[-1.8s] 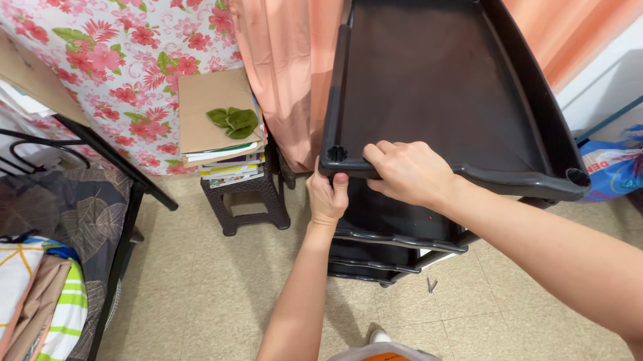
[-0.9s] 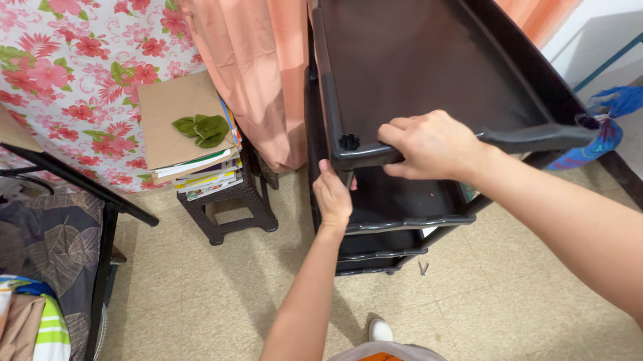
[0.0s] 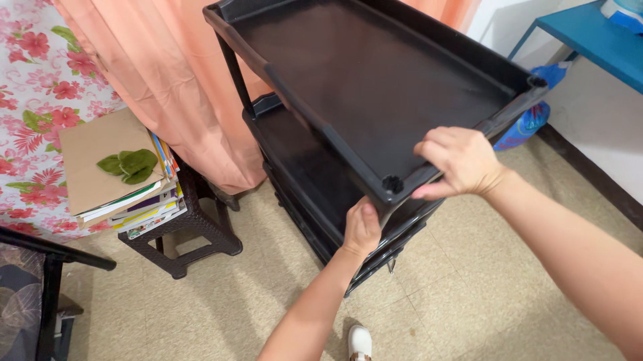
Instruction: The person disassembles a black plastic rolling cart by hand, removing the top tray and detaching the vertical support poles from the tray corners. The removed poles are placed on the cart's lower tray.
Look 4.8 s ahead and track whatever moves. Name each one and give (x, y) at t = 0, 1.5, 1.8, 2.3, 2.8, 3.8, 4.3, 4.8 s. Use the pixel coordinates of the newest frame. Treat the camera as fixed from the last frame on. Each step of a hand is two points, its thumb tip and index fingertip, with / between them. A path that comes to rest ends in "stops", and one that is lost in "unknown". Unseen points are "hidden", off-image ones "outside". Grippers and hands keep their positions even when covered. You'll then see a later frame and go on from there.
black plastic rolling cart: (337, 170) (295, 226) (295, 230) (351, 191) (353, 164) (335, 161) (312, 137) (305, 122)
black plastic cart tray: (367, 75) (300, 104) (296, 105) (357, 84) (386, 75) (388, 88) (358, 72) (348, 58)
left hand: (370, 201)/(383, 195) (181, 183)/(222, 173) (226, 183)/(234, 170) (355, 178)/(339, 159) (454, 159)/(402, 144) (311, 104)/(295, 81) (248, 85)/(237, 61) (270, 91)/(267, 90)
right hand: (411, 196)/(421, 154) (280, 221)/(280, 193) (336, 208)/(340, 169) (441, 138)/(446, 113) (504, 104)/(542, 77) (284, 94)/(290, 62) (251, 30)/(262, 16) (264, 21)/(286, 32)

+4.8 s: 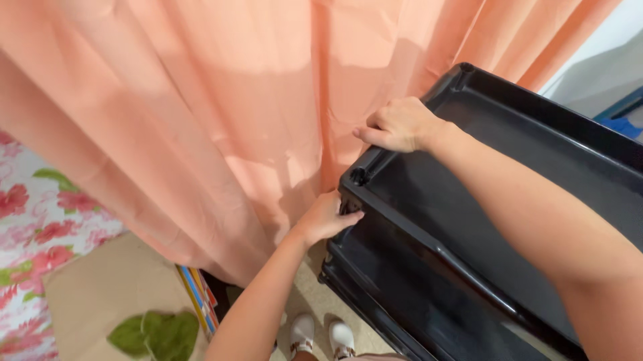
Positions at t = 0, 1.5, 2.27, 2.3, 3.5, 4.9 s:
black plastic rolling cart: (442, 286) (458, 287) (480, 289) (480, 288) (486, 246) (499, 267)
black plastic cart tray: (522, 206) (629, 240) (642, 202) (642, 201) (606, 144) (615, 158)
left hand: (360, 216)/(348, 209) (398, 190)/(395, 181) (398, 184)/(401, 161) (402, 179)/(407, 156) (416, 128)/(430, 119) (387, 142)/(403, 145)
right hand: (360, 133)/(383, 139) (444, 93)/(448, 107) (402, 174)/(411, 111) (401, 182)/(410, 112) (434, 142)/(461, 143) (421, 163)/(440, 147)

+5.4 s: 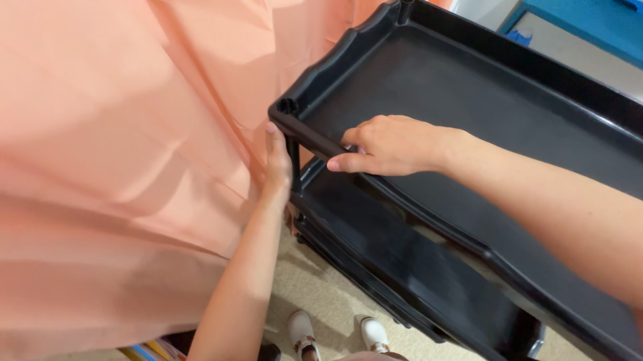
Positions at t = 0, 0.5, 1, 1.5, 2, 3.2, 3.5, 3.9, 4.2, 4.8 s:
black plastic rolling cart: (412, 246) (385, 248) (391, 256) (419, 265) (501, 300) (593, 358) (562, 342) (533, 337) (509, 321) (501, 322)
black plastic cart tray: (492, 150) (459, 178) (484, 179) (515, 190) (600, 247) (614, 225) (585, 222) (537, 217) (520, 220) (534, 213)
left hand: (268, 129)/(270, 119) (278, 143)/(270, 132) (337, 172)/(316, 148) (411, 265)/(405, 237) (455, 341)/(451, 299) (530, 342)/(478, 310) outside/(452, 301) (474, 348)/(409, 345) (410, 304)/(385, 315) (442, 312)/(422, 303)
right hand: (333, 166)/(359, 157) (401, 167)/(405, 135) (422, 158)/(419, 119) (477, 228)/(456, 193) (623, 321)/(618, 288) outside (549, 347)/(552, 310) (480, 348)/(482, 321) (476, 330)/(471, 323) (489, 331)/(489, 318)

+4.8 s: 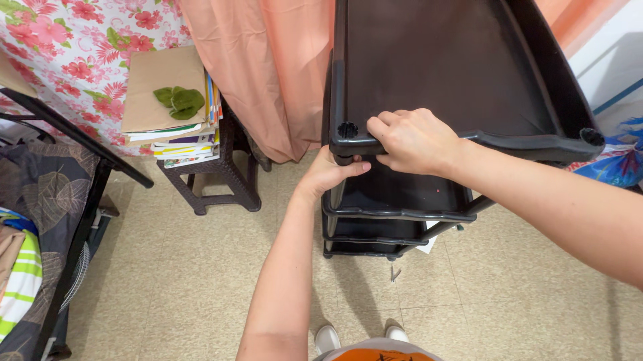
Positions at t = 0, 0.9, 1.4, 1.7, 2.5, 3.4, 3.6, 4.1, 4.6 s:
black plastic rolling cart: (397, 186) (409, 168) (412, 158) (414, 158) (418, 158) (413, 188) (396, 186) (403, 189) (373, 190)
black plastic cart tray: (442, 55) (456, 37) (462, 21) (466, 13) (466, 16) (462, 58) (436, 53) (422, 55) (388, 57)
left hand: (369, 168)/(362, 159) (373, 169)/(374, 149) (373, 141)/(352, 134) (372, 164)/(368, 146) (377, 157)/(373, 139) (348, 169)/(327, 152) (320, 163)/(297, 150) (341, 173)/(312, 162) (481, 178)/(436, 164)
right hand: (380, 155)/(384, 135) (407, 122)/(408, 102) (407, 107)/(409, 82) (409, 109)/(410, 85) (413, 108)/(416, 86) (388, 165)/(390, 121) (475, 142)/(487, 93) (505, 159)/(512, 127) (462, 136)/(469, 136)

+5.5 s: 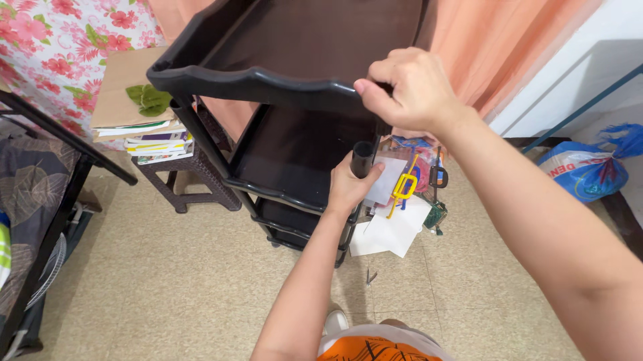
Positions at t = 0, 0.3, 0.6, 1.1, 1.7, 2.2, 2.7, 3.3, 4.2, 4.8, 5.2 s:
black plastic rolling cart: (306, 160) (297, 163) (296, 166) (312, 194) (340, 209) (342, 218) (322, 222) (304, 217) (321, 162) (332, 148) (345, 151)
black plastic cart tray: (311, 30) (309, 35) (310, 30) (328, 59) (361, 82) (340, 91) (353, 112) (355, 109) (355, 53) (356, 40) (365, 42)
left hand: (383, 167)/(370, 162) (393, 152)/(372, 149) (376, 169)/(351, 146) (179, 140)/(142, 139) (254, 142)/(253, 131) (296, 184)/(272, 174) (345, 188)/(314, 186) (315, 138)/(271, 124) (362, 89)/(332, 103) (300, 66)/(295, 75) (333, 70)/(329, 81)
right hand: (361, 87)/(385, 90) (364, 104)/(382, 106) (365, 110)/(381, 108) (418, 137)/(429, 125) (464, 140)/(513, 139) (487, 121)/(519, 116) (471, 155)/(467, 151) (389, 212)/(459, 199) (462, 136)/(490, 99) (481, 125)/(502, 86) (528, 96)/(540, 83)

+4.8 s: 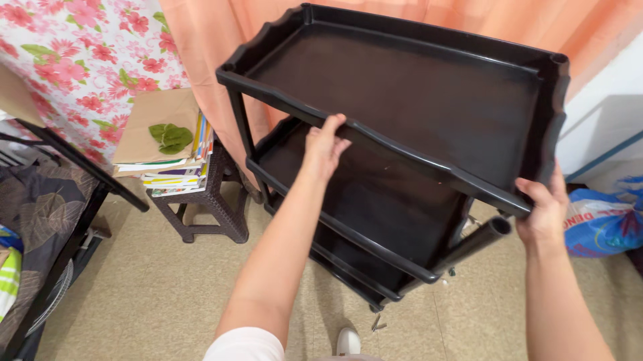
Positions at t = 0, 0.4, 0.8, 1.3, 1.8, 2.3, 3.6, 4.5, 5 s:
black plastic rolling cart: (367, 196) (379, 197) (372, 203) (345, 212) (319, 208) (314, 202) (321, 215) (347, 222) (319, 218)
black plastic cart tray: (397, 95) (403, 95) (404, 105) (384, 109) (364, 101) (349, 96) (372, 87) (390, 100) (353, 105)
left hand: (340, 115)/(333, 123) (374, 124)/(367, 131) (373, 133)/(372, 132) (220, 103)/(228, 110) (251, 113)/(261, 121) (256, 149)/(252, 129) (233, 140)/(252, 140) (289, 108)/(280, 92) (312, 104)/(308, 96)
right hand: (525, 185)/(547, 147) (571, 154)/(583, 140) (409, 133)/(419, 120) (404, 150)/(407, 153) (276, 151)/(291, 125) (277, 148)/(296, 133) (323, 175)/(336, 152) (274, 81)/(300, 56) (265, 104)/(290, 60)

